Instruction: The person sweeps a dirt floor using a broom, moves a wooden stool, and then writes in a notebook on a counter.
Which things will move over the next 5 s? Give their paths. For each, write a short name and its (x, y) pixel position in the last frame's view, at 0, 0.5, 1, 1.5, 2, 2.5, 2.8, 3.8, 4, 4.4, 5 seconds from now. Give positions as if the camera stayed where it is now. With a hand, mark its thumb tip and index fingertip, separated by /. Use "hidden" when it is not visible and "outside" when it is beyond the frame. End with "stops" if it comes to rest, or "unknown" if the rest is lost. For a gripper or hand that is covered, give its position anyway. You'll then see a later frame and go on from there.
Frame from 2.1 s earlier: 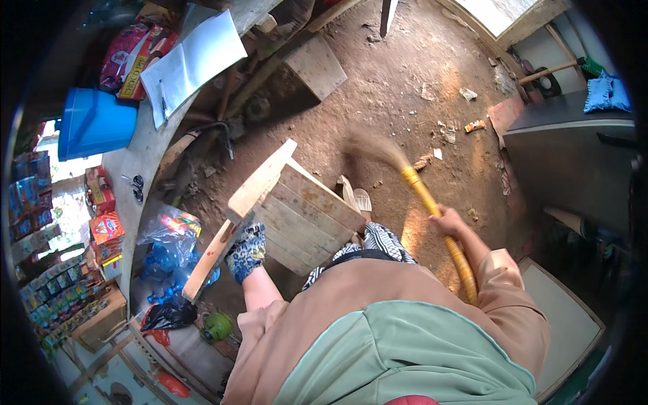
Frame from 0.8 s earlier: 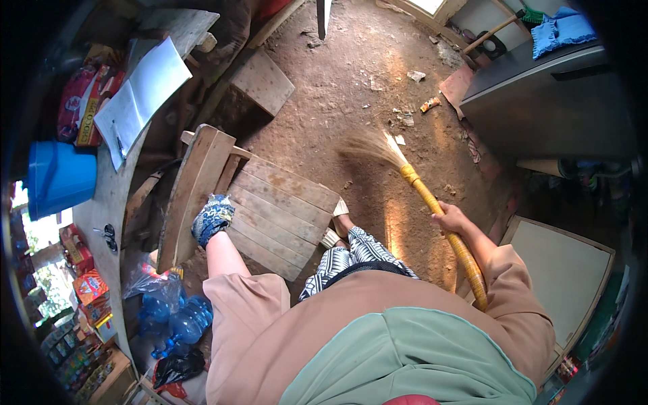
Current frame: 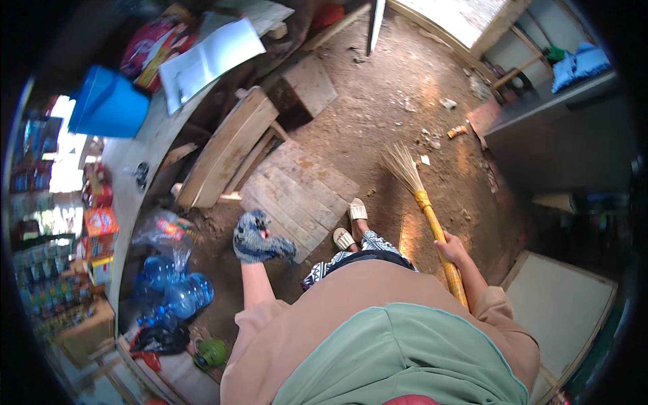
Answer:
broom with yellow handle: (431, 219) (424, 201) (414, 142) (420, 112) (430, 90) (409, 62) (400, 66) (414, 46) (378, 47) (422, 52) (421, 54)
blue patterned cloth: (258, 241) (219, 156) (246, 151) (297, 56) (297, 56) hidden hidden hidden hidden hidden hidden
white door: (376, 24) (376, 24) (376, 24) (376, 24) outside outside outside outside outside outside outside
left hand: (273, 227)/(261, 221) (189, 142)/(194, 144) (202, 149)/(186, 161) (317, 15)/outside outside outside outside outside outside outside outside
right hand: (436, 243)/(438, 237) (436, 236)/(436, 227) (420, 151)/(419, 152) (428, 121)/(427, 121) (440, 104)/(442, 103) (411, 64)/(411, 65) (404, 70)/(405, 73) (425, 52)/(427, 57) (386, 51)/(387, 54) (432, 59)/(435, 64) (427, 61)/(427, 65)

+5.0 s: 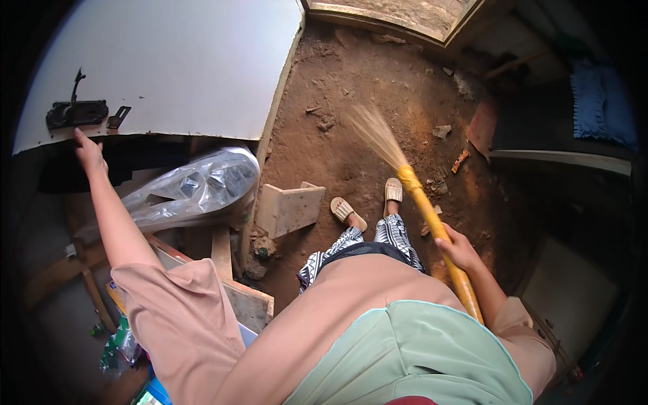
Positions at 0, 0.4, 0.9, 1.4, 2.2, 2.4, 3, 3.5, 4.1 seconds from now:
broom with yellow handle: (423, 206) (401, 175) (354, 136) (362, 93) (380, 69) (357, 60) (384, 64) (422, 85) (361, 79)
white door: (172, 69) (161, 54) (155, 48) (156, 42) (165, 1) outside outside stops
left hand: (76, 129)/(81, 134) (77, 121)/(82, 125) (75, 130)/(78, 133) (72, 154)/(77, 160) (217, 68)/(189, 55) (240, 79)/(223, 57) (258, 66)/(251, 43) (258, 65)/(250, 42) unknown
right hand: (435, 239)/(434, 224) (398, 179)/(399, 176) (358, 148)/(361, 142) (368, 102)/(369, 103) (379, 77)/(380, 80) (360, 78)/(365, 76) (375, 84)/(390, 86) (413, 94)/(426, 97) (358, 94)/(359, 93)

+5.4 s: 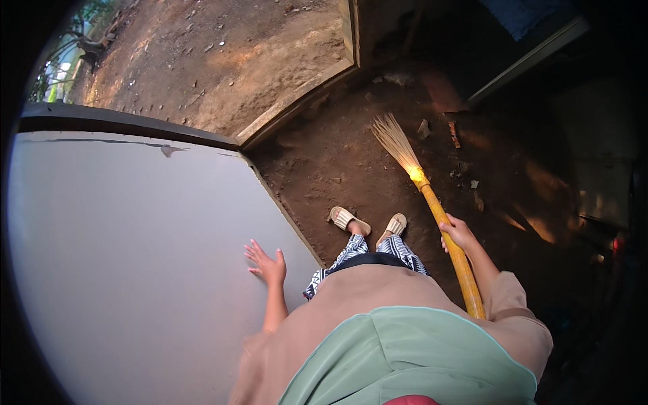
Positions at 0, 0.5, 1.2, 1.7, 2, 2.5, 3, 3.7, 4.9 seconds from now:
broom with yellow handle: (433, 205) (428, 221) (461, 232) (455, 249) (470, 257) (469, 230) (430, 166) (444, 175) (455, 163)
right hand: (441, 225)/(439, 217) (428, 236)/(428, 229) (460, 243)/(461, 234) (456, 266)/(459, 251) (475, 282)/(478, 265) (471, 251)/(473, 238) (425, 168)/(424, 168) (443, 187)/(442, 185) (455, 159)/(448, 168)

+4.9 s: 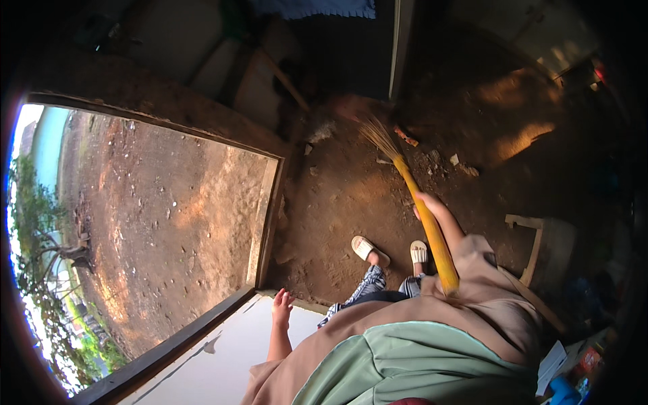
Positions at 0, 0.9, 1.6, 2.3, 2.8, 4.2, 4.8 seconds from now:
broom with yellow handle: (416, 193) (430, 231) (443, 252) (468, 248) (458, 241) (524, 198) (534, 113)
left hand: (288, 293)/(286, 290) (299, 315)/(297, 314) (304, 301)/(302, 300) (331, 310)/(328, 308) (339, 286)/(333, 280) (379, 260)/(376, 259) (426, 173)/(416, 172)
right hand: (414, 191)/(414, 203) (437, 253)/(434, 251) (450, 278)/(449, 268) (473, 268)/(470, 261) (459, 254)/(458, 248) (525, 221)/(526, 209) (533, 115)/(532, 115)

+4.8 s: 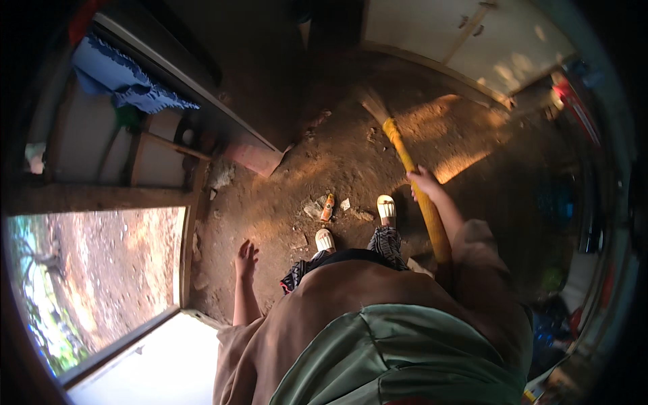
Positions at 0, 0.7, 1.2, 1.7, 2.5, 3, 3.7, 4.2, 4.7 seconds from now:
broom with yellow handle: (411, 170) (430, 128) (411, 153) (391, 166) (397, 204) (395, 208) (420, 222) (400, 213) (345, 201)
left hand: (252, 246)/(250, 242) (339, 289)/(336, 290) (354, 316)/(352, 317) (328, 281)/(322, 279) (362, 337)/(360, 337) (359, 339)/(355, 337) (351, 333)/(347, 331) (359, 342)/(356, 340) (374, 347)/(370, 346)
right hand: (406, 174)/(409, 172) (440, 144)/(441, 130) (429, 169)/(425, 150) (404, 179)/(400, 161) (426, 213)/(414, 192) (415, 216)/(404, 197) (447, 235)/(439, 212) (419, 222)/(411, 202) (357, 207)/(344, 190)

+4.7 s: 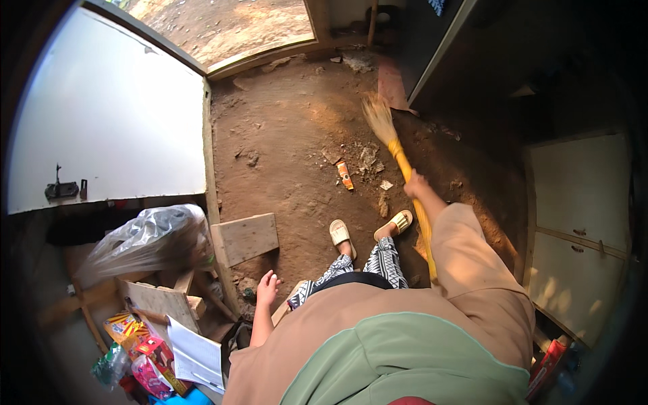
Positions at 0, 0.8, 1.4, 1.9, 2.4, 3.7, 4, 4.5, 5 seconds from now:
broom with yellow handle: (408, 175) (387, 196) (336, 212) (362, 223) (369, 211) (416, 212) (440, 212) (442, 216) (450, 224)
left hand: (275, 276)/(272, 271) (272, 277)/(270, 272) (271, 268)/(268, 263) (276, 299)/(275, 299) (268, 294)/(267, 291) (358, 294)/(351, 290) (371, 325)/(368, 325) (365, 321)/(360, 319) (380, 342)/(378, 339)
right hand: (409, 188)/(416, 170) (399, 222)/(404, 199) (343, 223)/(347, 209) (378, 252)/(379, 240) (380, 230)/(380, 228) (421, 221)/(419, 215) (457, 224)/(451, 218) (458, 227)/(453, 220) (461, 232)/(458, 223)

